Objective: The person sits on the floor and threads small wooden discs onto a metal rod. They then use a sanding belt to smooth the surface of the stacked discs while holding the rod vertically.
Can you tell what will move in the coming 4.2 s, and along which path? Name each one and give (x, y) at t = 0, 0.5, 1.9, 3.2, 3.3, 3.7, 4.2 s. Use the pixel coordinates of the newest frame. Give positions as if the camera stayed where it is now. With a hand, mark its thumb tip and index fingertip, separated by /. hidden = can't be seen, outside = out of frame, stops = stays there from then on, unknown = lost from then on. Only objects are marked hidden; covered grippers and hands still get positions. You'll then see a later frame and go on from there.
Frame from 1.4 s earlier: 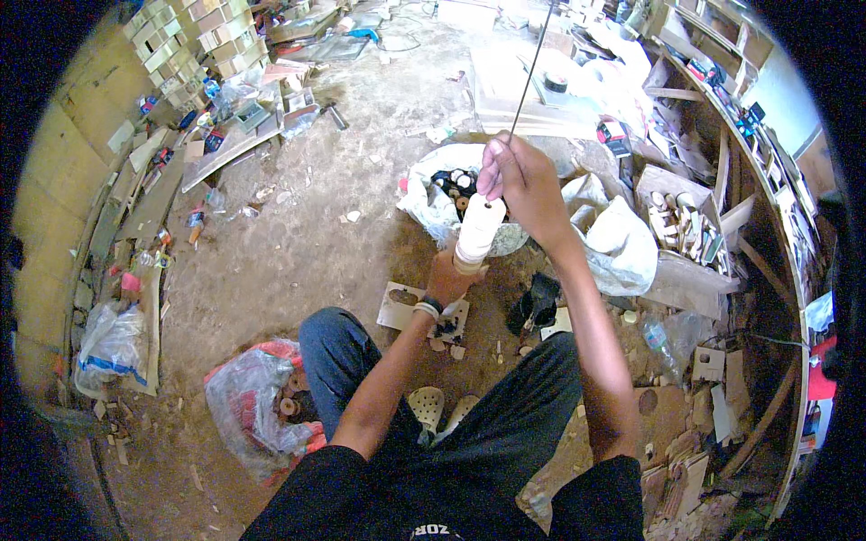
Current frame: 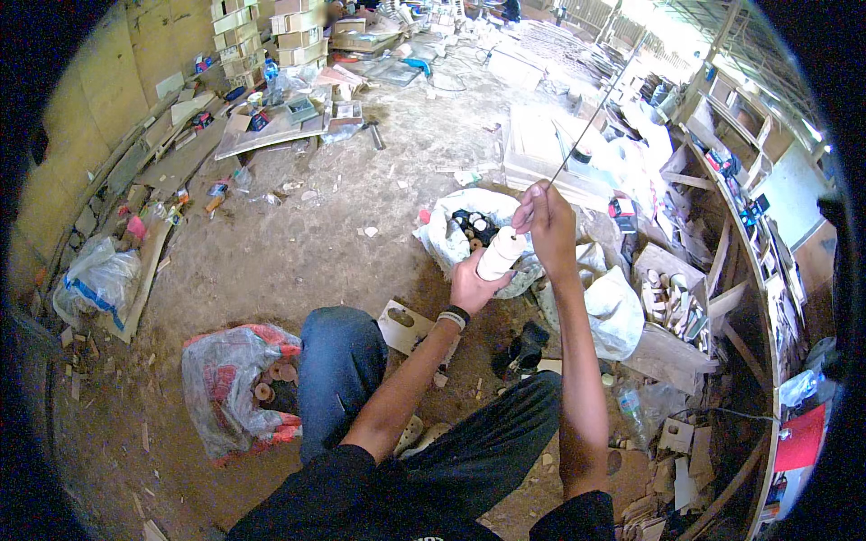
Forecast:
stack of wooden discs on a metal rod: (498, 257) (505, 249) (477, 288) (465, 266) stops
left hand: (512, 273)/(497, 256) (526, 256)/(508, 237) (497, 228)/(493, 217) (477, 204)/(482, 203) (473, 202)/(479, 201) (468, 195)/(474, 194) (482, 194)/(483, 193)
right hand: (537, 186)/(524, 202) (532, 190)/(522, 201) (522, 177)/(510, 188) (522, 344)/(516, 334) (527, 343)/(523, 331) (540, 343)/(550, 336) (525, 349)/(533, 344)

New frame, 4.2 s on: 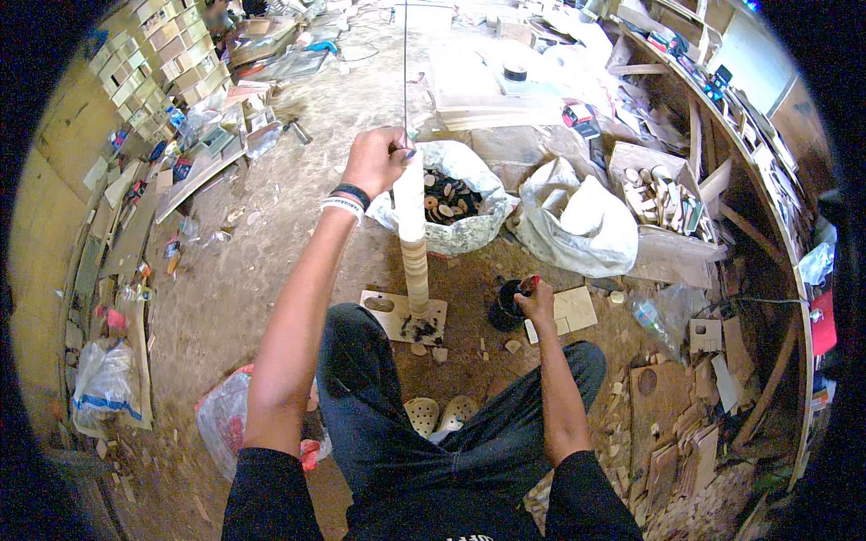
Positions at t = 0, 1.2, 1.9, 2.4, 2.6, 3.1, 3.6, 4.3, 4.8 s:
wide paintbrush with red-tipped handle: (521, 291) (573, 246) (528, 291) (531, 295) (531, 298) (535, 298) (537, 297) (483, 234) (441, 253)
left hand: (404, 152)/(404, 150) (415, 149)/(416, 146) (419, 148)/(422, 148) (427, 146)/(424, 145) (422, 144)/(418, 143) stops
right hand: (518, 293)/(525, 285) (563, 250)/(575, 238) (524, 291)/(536, 274) (523, 293)/(528, 285) (525, 297)/(530, 288) (530, 298)/(548, 284) (530, 299)/(545, 285) (480, 239)/(494, 218) (437, 254)/(448, 231)

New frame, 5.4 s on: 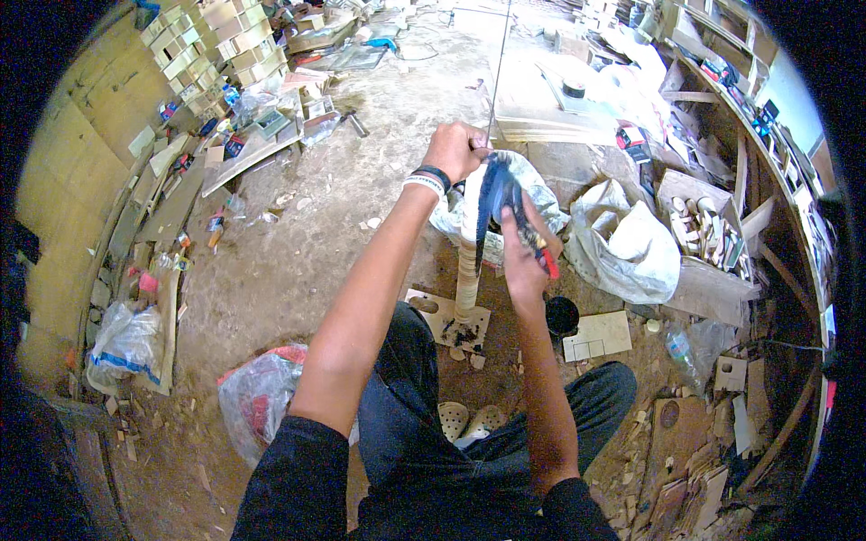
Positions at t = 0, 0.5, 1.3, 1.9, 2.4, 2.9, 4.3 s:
wide paintbrush with red-tipped handle: (516, 214) (497, 247) (480, 316) (502, 246) (523, 210) (531, 207) (522, 234)
left hand: (484, 152)/(479, 152) (474, 148)/(471, 146) (450, 139)/(444, 142) (468, 148)/(470, 148) (473, 152)/(474, 153) (477, 154)/(477, 154) (471, 160)/(468, 162)
right hand: (505, 227)/(519, 208) (492, 255)/(502, 235) (477, 316)/(482, 301) (495, 249)/(502, 229) (513, 220)/(522, 200) (524, 211)/(532, 191) (513, 234)/(519, 209)

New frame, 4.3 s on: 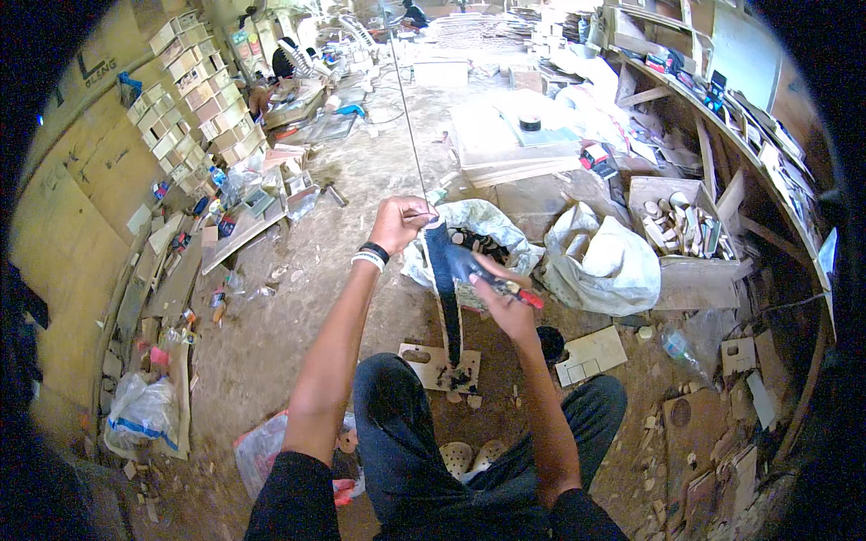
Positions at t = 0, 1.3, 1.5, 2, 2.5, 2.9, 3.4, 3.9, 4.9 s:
stack of wooden discs on a metal rod: (445, 291) (422, 287) (423, 287) (422, 287) (413, 291) (414, 290) (423, 292) stops
wide paintbrush with red-tipped handle: (482, 276) (469, 363) (464, 316) (474, 340) (483, 347) (481, 363) (466, 379) (476, 371) (463, 382)
left hand: (429, 218)/(427, 220) (392, 216)/(393, 214) (384, 215)/(385, 217) (383, 212)/(385, 212) (370, 217)/(365, 217) (376, 213)/(371, 216) (387, 209)/(380, 213) (395, 207)/(388, 211) (404, 209)/(396, 208)
right hand: (473, 278)/(476, 254) (466, 366)/(468, 353) (456, 323)/(459, 308) (467, 347)/(468, 334) (478, 355)/(486, 342) (473, 365)/(483, 356) (459, 376)/(474, 365) (468, 369)/(485, 361) (457, 379)/(475, 368)

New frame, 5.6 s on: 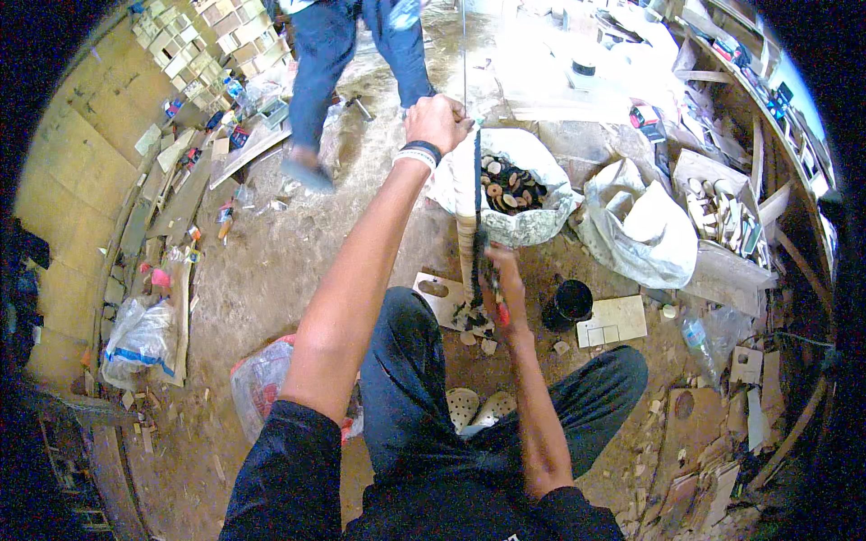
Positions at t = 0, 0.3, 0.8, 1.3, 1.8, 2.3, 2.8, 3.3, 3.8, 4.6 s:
stack of wooden discs on a metal rod: (470, 219) (473, 221) (481, 221) (482, 224) (485, 229) (485, 231) (489, 232) (490, 234) (489, 229) (476, 218)
wide paintbrush with red-tipped handle: (492, 284) (483, 327) (503, 266) (530, 188) (538, 193) (551, 195) (564, 200) (568, 200) (525, 246) (508, 192)
left hand: (469, 122)/(458, 122) (476, 123)/(468, 121) (493, 127)/(484, 126) (494, 130)/(486, 128) (495, 136)/(487, 133) (495, 137)/(487, 135) (509, 139)/(502, 137) (510, 139)/(503, 138) (504, 137)/(499, 135) (470, 131)/(467, 129)
right hand: (486, 278)/(489, 258) (476, 319)/(478, 299) (494, 256)/(501, 235) (518, 195)/(539, 169) (536, 205)/(548, 174) (547, 204)/(555, 174) (555, 211)/(566, 180) (559, 208)/(574, 181) (515, 248)/(526, 225) (500, 192)/(511, 169)

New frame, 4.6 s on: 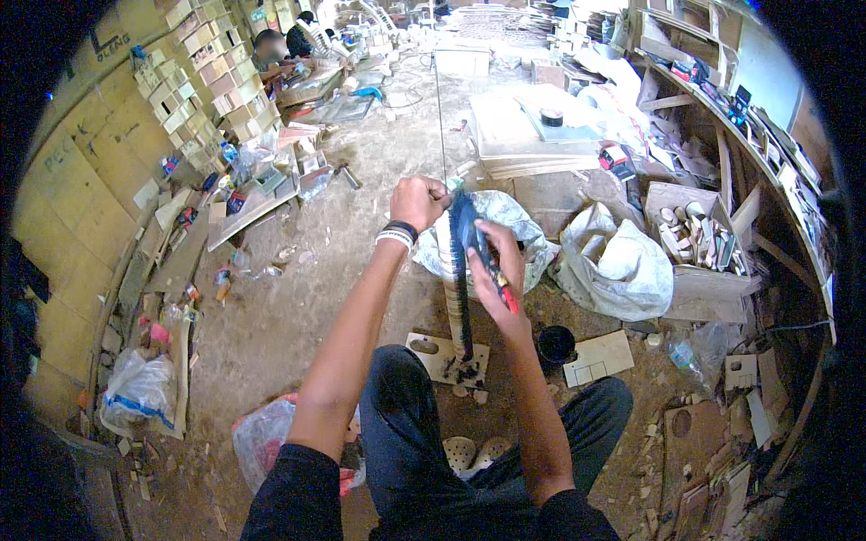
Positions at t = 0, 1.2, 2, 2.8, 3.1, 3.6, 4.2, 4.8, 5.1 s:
stack of wooden discs on a metal rod: (457, 279) (459, 293) (467, 290) (466, 288) (464, 288) (466, 291) stops
wide paintbrush with red-tipped handle: (483, 253) (563, 324) (565, 330) (599, 293) (562, 327) (567, 333) (565, 313) (525, 251) (535, 249)
left hand: (447, 199)/(444, 198) (460, 213)/(448, 212) (470, 212)/(470, 207) (465, 206)/(465, 204) (462, 208)/(464, 204) (464, 207)/(463, 202) (455, 207)/(457, 202) (464, 211)/(465, 208) (461, 213)/(466, 209)
right hand: (476, 253)/(483, 232) (560, 324)/(563, 307) (562, 336)/(566, 319) (593, 301)/(606, 279) (561, 331)/(566, 313) (562, 334)/(573, 315) (564, 318)/(575, 303) (529, 264)/(534, 241) (537, 260)/(539, 238)

